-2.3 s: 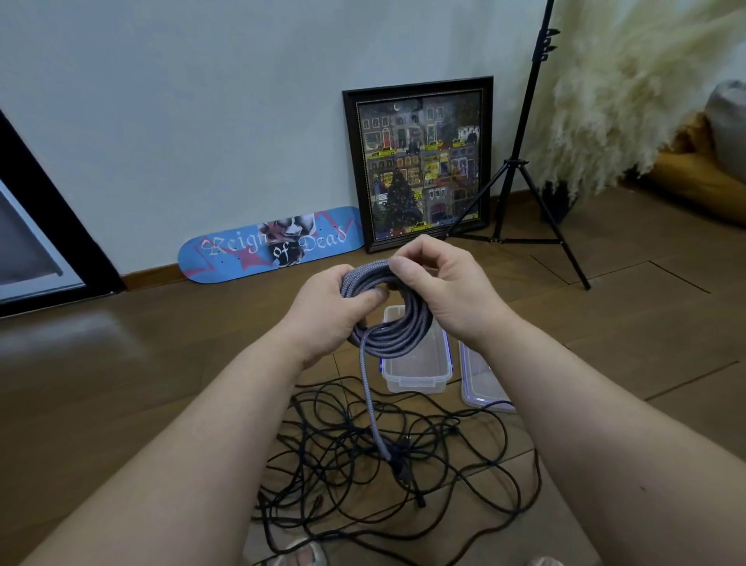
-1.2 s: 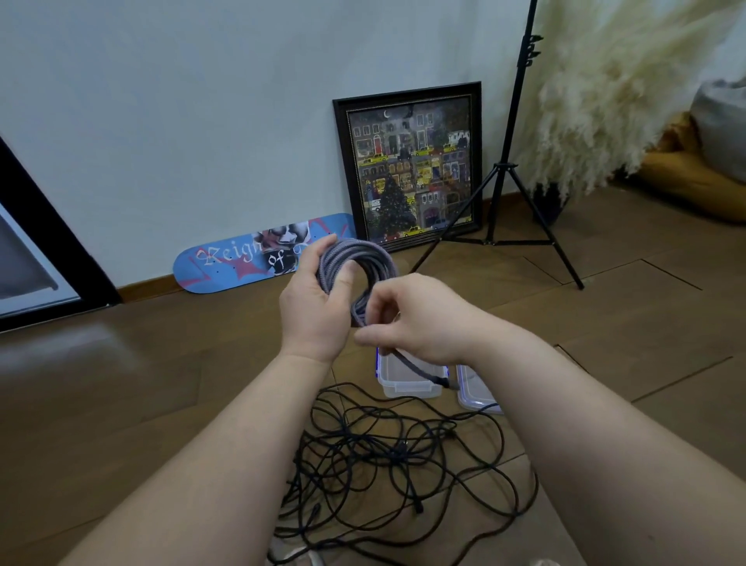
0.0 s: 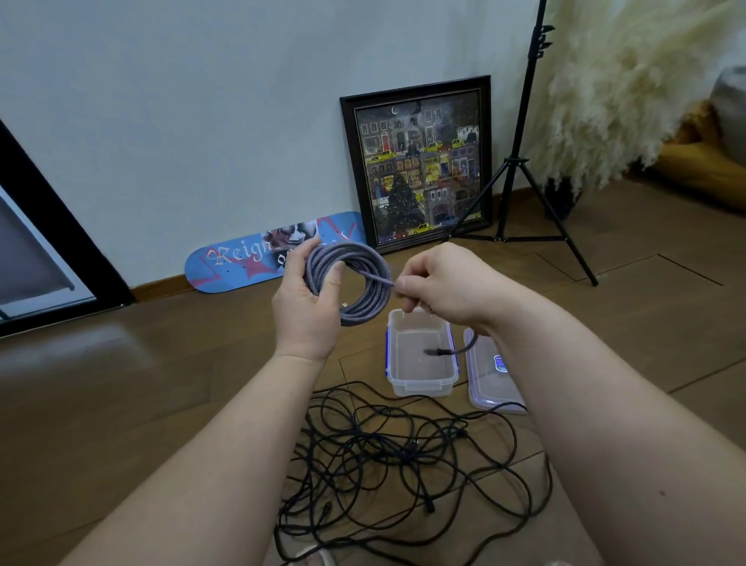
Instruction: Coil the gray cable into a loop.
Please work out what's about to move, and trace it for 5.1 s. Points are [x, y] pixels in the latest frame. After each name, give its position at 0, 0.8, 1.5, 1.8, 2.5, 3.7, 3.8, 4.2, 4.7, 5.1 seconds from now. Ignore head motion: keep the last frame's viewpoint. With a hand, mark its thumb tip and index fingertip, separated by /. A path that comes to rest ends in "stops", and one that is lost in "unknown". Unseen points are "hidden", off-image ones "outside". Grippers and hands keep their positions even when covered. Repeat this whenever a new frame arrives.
gray braided cable: [349, 284] [360, 260] [382, 270] [388, 268] [389, 303] [384, 309] [383, 310] [377, 309] [389, 310] [382, 312]
left hand: [336, 260]/[320, 238] [341, 238]/[344, 243] [361, 255]/[361, 251] [382, 257]/[370, 253] [379, 266]/[381, 276] [372, 265]/[380, 278] [376, 263]/[386, 286] [362, 263]/[372, 279] [380, 268]/[382, 277] [375, 273]/[372, 282]
right hand: [398, 280]/[397, 300] [412, 232]/[399, 305] [425, 225]/[402, 266] [390, 258]/[393, 253] [395, 306]/[398, 297] [385, 303]/[383, 256] [384, 304]/[384, 253] [421, 265]/[399, 264] [431, 239]/[425, 247] [433, 248]/[425, 247]

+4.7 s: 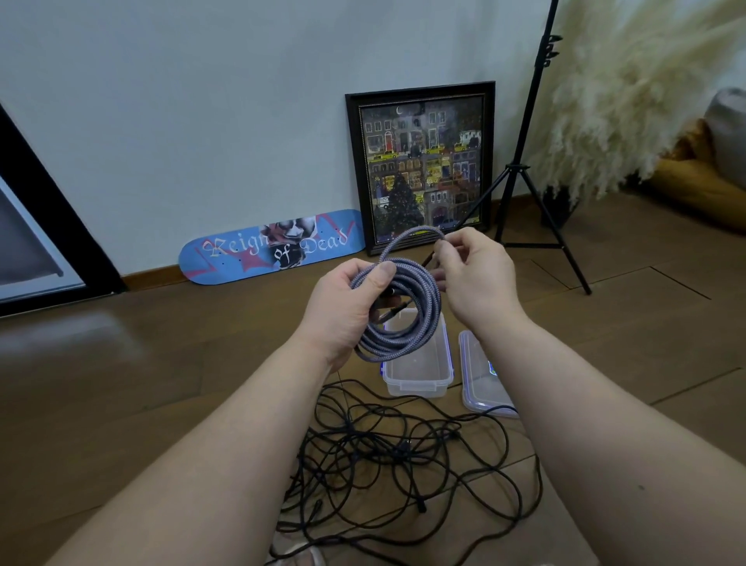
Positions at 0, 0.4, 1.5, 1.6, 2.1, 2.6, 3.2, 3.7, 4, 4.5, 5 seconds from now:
gray braided cable: [396, 308] [388, 310] [394, 311] [389, 308] [382, 302] [363, 291] [349, 285] [370, 299] [371, 294] [378, 286] [395, 308]
left hand: [390, 265]/[391, 275] [384, 271]/[380, 279] [394, 271]/[388, 280] [386, 267]/[382, 279] [381, 255]/[371, 272] [349, 248]/[348, 262] [328, 242]/[327, 258] [350, 255]/[356, 250] [353, 250]/[353, 246] [358, 245]/[361, 237] [381, 263]/[392, 259]
right hand: [441, 239]/[434, 247] [441, 248]/[433, 247] [413, 282]/[385, 273] [409, 296]/[380, 273] [384, 315]/[387, 252] [385, 256]/[386, 258] [421, 240]/[402, 258] [458, 224]/[445, 235] [427, 244]/[424, 243] [432, 235]/[412, 259] [439, 247]/[405, 265]

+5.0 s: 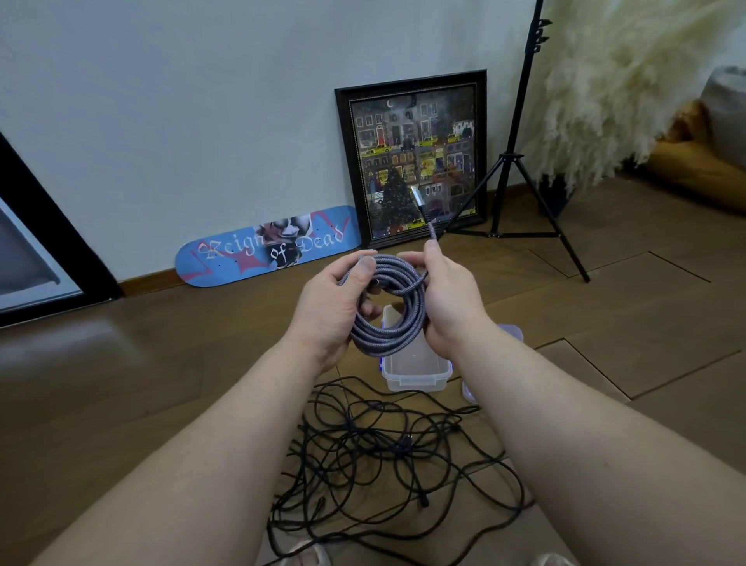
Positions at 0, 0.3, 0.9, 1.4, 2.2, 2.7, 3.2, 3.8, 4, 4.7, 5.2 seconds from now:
gray braided cable: [386, 305] [408, 287] [408, 292] [379, 319] [404, 276] [402, 286] [369, 287] [372, 287] [372, 286] [384, 287] [384, 290]
left hand: [370, 260]/[381, 255] [374, 275]/[396, 300] [394, 290]/[373, 262] [358, 248]/[368, 298] [375, 257]/[409, 301] [400, 296]/[402, 254] [370, 233]/[357, 259] [382, 255]/[365, 245] [386, 260]/[366, 242] [393, 268]/[374, 244] [366, 257]/[373, 253]
right hand: [429, 241]/[395, 260] [466, 237]/[430, 253] [460, 246]/[432, 264] [402, 245]/[381, 279] [450, 218]/[414, 243] [437, 236]/[417, 240] [419, 237]/[404, 238] [399, 253]/[386, 237] [399, 249]/[388, 244] [396, 255]/[375, 247] [389, 255]/[384, 249]

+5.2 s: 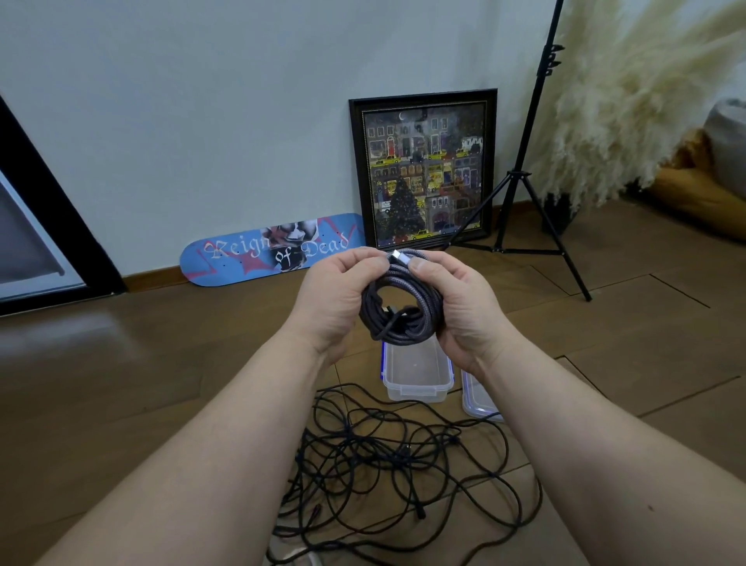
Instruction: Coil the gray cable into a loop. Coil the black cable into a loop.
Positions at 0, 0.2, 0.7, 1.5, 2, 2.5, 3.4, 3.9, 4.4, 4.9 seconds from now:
gray braided cable: [400, 299] [396, 301] [393, 301] [388, 308] [386, 290] [376, 290] [330, 323] [327, 352] [333, 367] [333, 370]
left hand: [383, 265]/[391, 262] [381, 264]/[388, 264] [380, 268]/[386, 259] [372, 269]/[386, 271] [365, 263]/[375, 269] [359, 280]/[352, 276] [318, 326]/[308, 328] [321, 359]/[319, 365] [319, 379]/[315, 379] [326, 397]/[322, 382]
right hand: [406, 265]/[401, 258] [400, 271]/[398, 259] [407, 263]/[399, 259] [403, 274]/[396, 254] [408, 285]/[401, 265] [399, 311]/[406, 288] [353, 338]/[357, 319] [339, 364]/[345, 347] [344, 382]/[347, 359] [377, 390]/[372, 368]

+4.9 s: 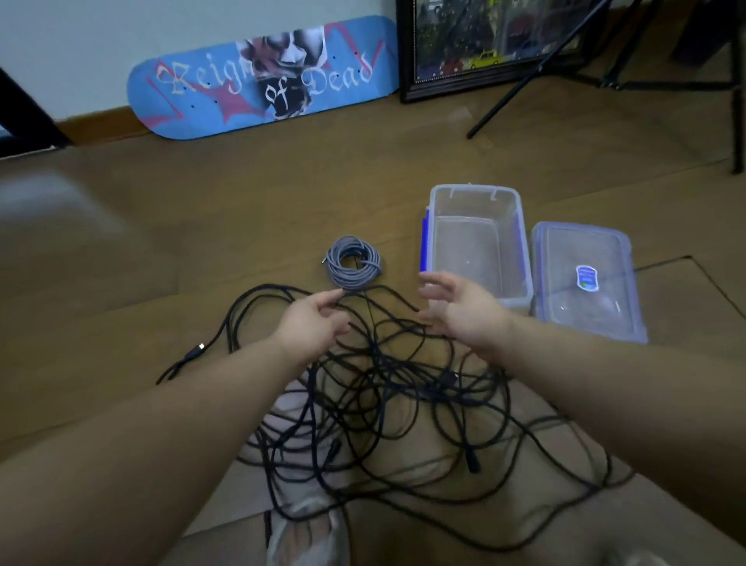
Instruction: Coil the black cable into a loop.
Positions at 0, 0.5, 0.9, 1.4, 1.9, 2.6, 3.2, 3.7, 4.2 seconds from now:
black cable: [379, 391] [379, 391] [413, 389] [464, 345] [527, 132] [547, 205] [518, 188] [454, 248] [458, 252]
left hand: [345, 319]/[340, 294] [381, 392]/[388, 370] [403, 381]/[410, 370] [472, 365]/[487, 396] [449, 209]/[478, 220] [705, 303]/[721, 383] [389, 250]/[417, 286] [413, 313]/[431, 341] [507, 304]/[512, 366]
right hand: [427, 315]/[418, 277] [494, 406]/[476, 395] [483, 390]/[463, 386] [526, 358]/[523, 347] outside outside/[738, 349] outside [658, 306]/[636, 230] [510, 356]/[457, 304]

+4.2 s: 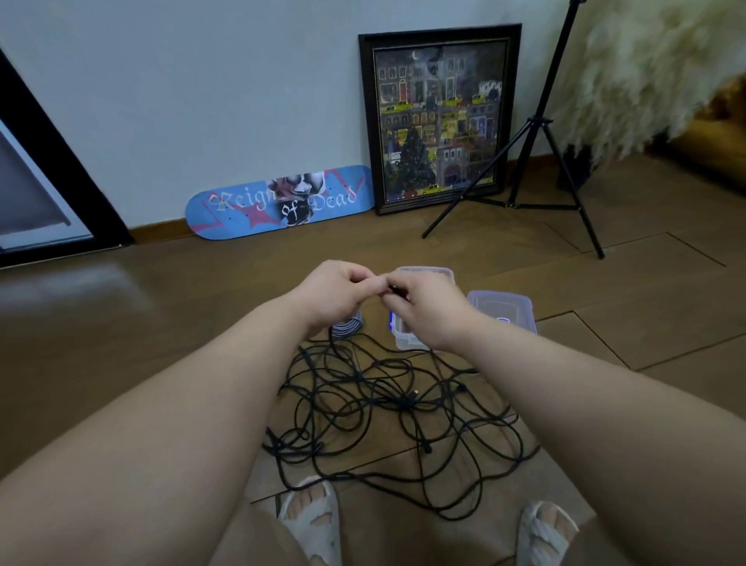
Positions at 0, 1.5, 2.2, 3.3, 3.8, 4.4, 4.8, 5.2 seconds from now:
black cable: [394, 291] [386, 272] [402, 270] [389, 254] [385, 254] [368, 295] [405, 259] [424, 259]
left hand: [384, 282]/[386, 298] [356, 271]/[363, 285] [389, 267]/[398, 280] [341, 246]/[352, 239] [292, 234]/[300, 223] [360, 248]/[371, 242] [389, 246]/[414, 249] [414, 240]/[436, 247]
right hand: [386, 297]/[375, 288] [431, 283]/[430, 245] [404, 273]/[391, 258] [442, 292]/[431, 300] [459, 281]/[455, 285] [380, 296]/[382, 300] [438, 236]/[429, 251] [457, 223]/[447, 236]

